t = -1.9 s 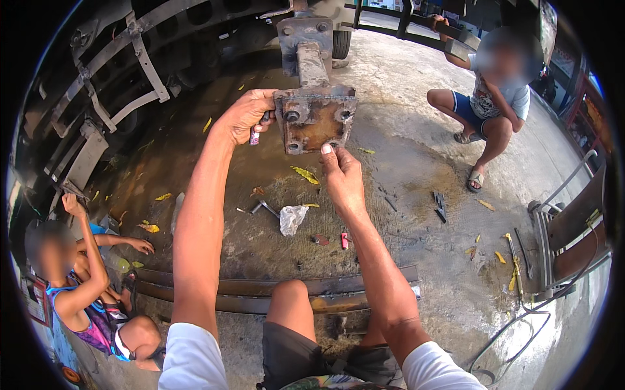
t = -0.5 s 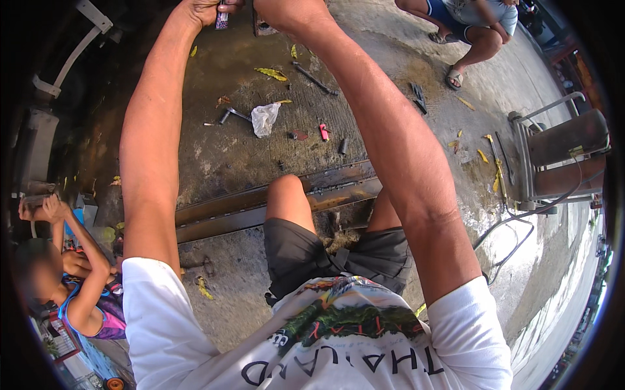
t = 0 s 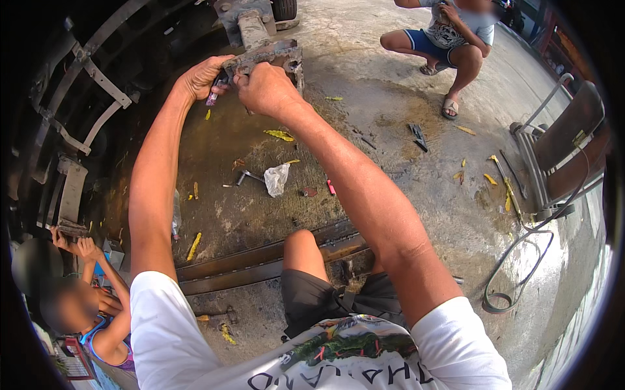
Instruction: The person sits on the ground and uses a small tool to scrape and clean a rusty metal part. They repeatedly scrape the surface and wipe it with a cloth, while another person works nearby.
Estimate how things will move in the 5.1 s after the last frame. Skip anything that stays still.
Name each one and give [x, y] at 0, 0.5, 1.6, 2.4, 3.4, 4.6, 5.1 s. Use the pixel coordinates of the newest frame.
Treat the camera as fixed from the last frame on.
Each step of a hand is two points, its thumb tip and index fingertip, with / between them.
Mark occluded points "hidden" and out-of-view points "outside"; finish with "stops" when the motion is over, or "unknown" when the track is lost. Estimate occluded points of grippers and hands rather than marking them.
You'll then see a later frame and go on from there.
rusty square metal plate with four holes: [273, 66] [269, 73] [261, 80] [271, 77] [279, 69] [258, 71] [271, 65]
purple patterned lighter: [212, 97] [204, 105] [208, 119] [204, 115] [218, 107] stops
left hand: [237, 59]/[242, 68] [220, 63]/[225, 70] [216, 67]/[220, 74] [229, 65]/[229, 78] [244, 59]/[246, 76] [240, 56]/[249, 66] [242, 57]/[249, 71]
right hand: [237, 81]/[252, 89] [230, 84]/[239, 90] [224, 96]/[231, 102] [233, 89]/[242, 99] [246, 87]/[261, 97] [249, 94]/[258, 89] [251, 85]/[266, 92]

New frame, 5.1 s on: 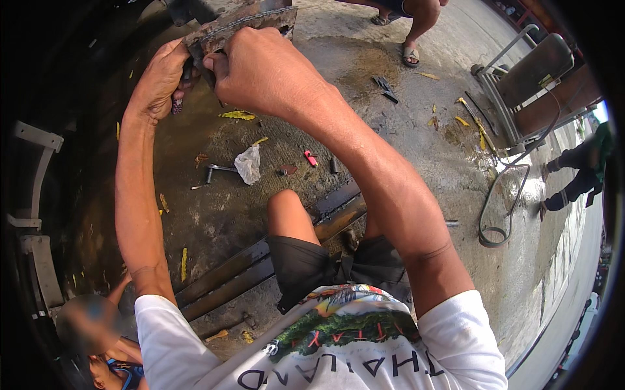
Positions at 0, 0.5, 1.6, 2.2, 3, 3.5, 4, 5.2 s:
rusty square metal plate with four holes: [239, 34] [242, 39] [237, 47] [239, 42] [239, 42] [239, 42] [240, 43] [252, 67]
purple patterned lighter: [177, 105] [177, 107] [181, 109] [181, 104] [186, 99] [184, 105] [185, 132] hidden
left hand: [195, 32]/[206, 49] [199, 31]/[208, 50] [191, 47]/[201, 55] [193, 40]/[203, 49] [195, 37]/[207, 44] [192, 43]/[206, 43] [164, 81]/[179, 84] [220, 73]/[195, 75]
right hand: [219, 65]/[239, 71] [223, 74]/[230, 74] [211, 88]/[224, 84] [212, 71]/[230, 76] [211, 71]/[229, 77] [218, 78]/[220, 79] [209, 70]/[237, 78] [267, 48]/[291, 49]

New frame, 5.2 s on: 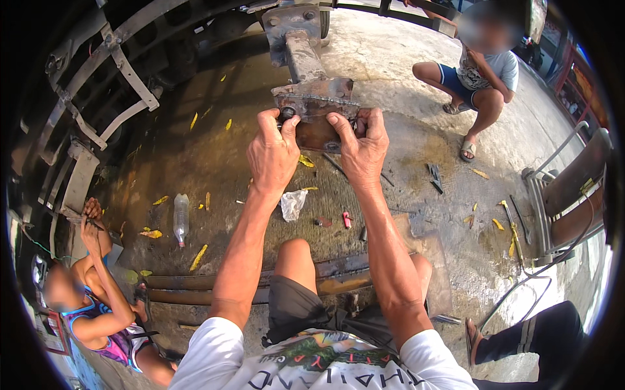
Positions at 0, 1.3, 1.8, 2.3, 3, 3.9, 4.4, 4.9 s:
rusty square metal plate with four holes: [318, 124] [331, 184] [365, 156] [374, 141] [348, 149] [312, 110] stops
dark bolt with washer: [287, 114] [304, 178] [291, 215] [299, 211] [276, 165] [273, 105] [272, 76] [267, 71]
purple patterned lighter: hidden hidden [296, 260] [307, 250] hidden hidden hidden hidden
left hand: [295, 119]/[276, 112] [303, 187]/[300, 198] [284, 220]/[301, 225] [299, 212]/[314, 202] [308, 161]/[301, 163] [295, 101]/[284, 89] [292, 88]/[279, 81] [294, 90]/[275, 80]
right hand: [333, 113]/[352, 119] [350, 162]/[367, 177] [414, 144]/[408, 150] [434, 144]/[420, 139] [385, 162]/[371, 163] [310, 128]/[304, 148] stops

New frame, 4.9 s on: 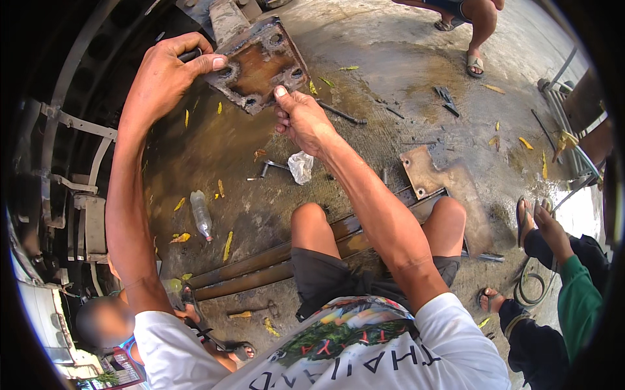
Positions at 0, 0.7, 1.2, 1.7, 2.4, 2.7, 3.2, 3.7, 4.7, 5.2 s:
rusty square metal plate with four holes: [258, 68] [256, 69] [256, 68] [252, 71] [262, 74] [268, 89] [283, 101] [255, 68] [247, 71] [256, 74]
dark bolt with washer: [189, 56] [194, 53] [190, 55] [190, 59] [202, 55] [203, 55] [190, 145] [207, 97] [189, 94] [184, 99]
left hand: [224, 59]/[204, 59] [220, 64]/[202, 61] [219, 60]/[202, 60] [219, 63]/[202, 61] [228, 62]/[208, 59] [228, 63]/[210, 60] [232, 147]/[217, 123] [231, 76]/[217, 81] [212, 76]/[193, 64] [211, 76]/[191, 57]
right hand: [277, 87]/[277, 105] [275, 89]/[276, 107] [275, 89]/[277, 104] [273, 90]/[279, 107] [286, 95]/[287, 113] [290, 114]/[288, 119] [292, 93]/[300, 127] [277, 72]/[302, 88] [279, 83]/[282, 103] [283, 77]/[288, 96]

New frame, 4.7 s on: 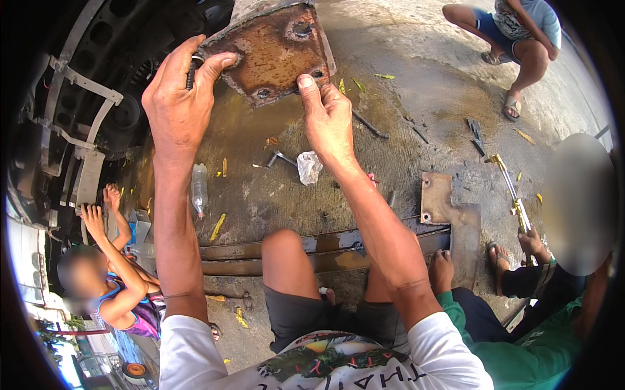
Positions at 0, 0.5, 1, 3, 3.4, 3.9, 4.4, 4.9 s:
rusty square metal plate with four holes: [268, 56] [277, 61] [280, 60] [283, 71] [282, 56] [284, 53] [297, 48] [283, 53]
dark bolt with washer: [193, 71] [186, 76] hidden hidden [173, 67] [176, 69] [222, 126] [279, 201]
purple patterned lighter: hidden hidden hidden hidden hidden hidden [243, 187] [269, 243]
left hand: [224, 55]/[204, 37] [222, 55]/[202, 28] [212, 43]/[205, 25] [205, 35]/[199, 28] [212, 38]/[206, 33] [221, 37]/[211, 30] [211, 107]/[242, 107] [292, 200]/[289, 207]
right hand: [303, 76]/[302, 99] [309, 71]/[309, 94] [317, 69]/[316, 87] [311, 71]/[303, 89] [317, 70]/[310, 90] [295, 72]/[310, 87] [301, 72]/[314, 96] [295, 74]/[307, 95]

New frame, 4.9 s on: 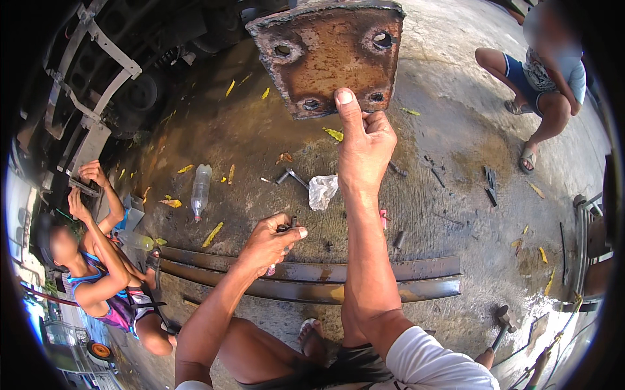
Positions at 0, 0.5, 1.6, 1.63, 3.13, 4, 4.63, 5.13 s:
rusty square metal plate with four holes: [332, 66] [333, 66] [346, 76] [333, 80] [328, 74] [332, 74] [337, 69] [325, 69]
dark bolt with washer: [289, 226] [267, 166] hidden hidden [280, 54] [294, 65] [293, 65] [283, 66]
purple patterned lighter: [270, 269] [253, 252] hidden hidden hidden hidden hidden hidden
short dark bolt: [329, 246] [329, 246] [329, 246] [329, 246] hidden [367, 117] [389, 101] [376, 104]
left hand: [303, 228]/[299, 234] [266, 182]/[279, 188] [296, 69]/[255, 68] [290, 64]/[252, 63] [293, 63]/[261, 60] [297, 69]/[273, 71] [294, 69]/[271, 74] [290, 69]/[263, 77]
right hand: [342, 92]/[346, 118] [343, 93]/[346, 120] [344, 99]/[349, 122] [342, 97]/[347, 121] [323, 248]/[326, 240] [373, 125]/[370, 127] [381, 108]/[382, 109] [373, 106]/[377, 108]

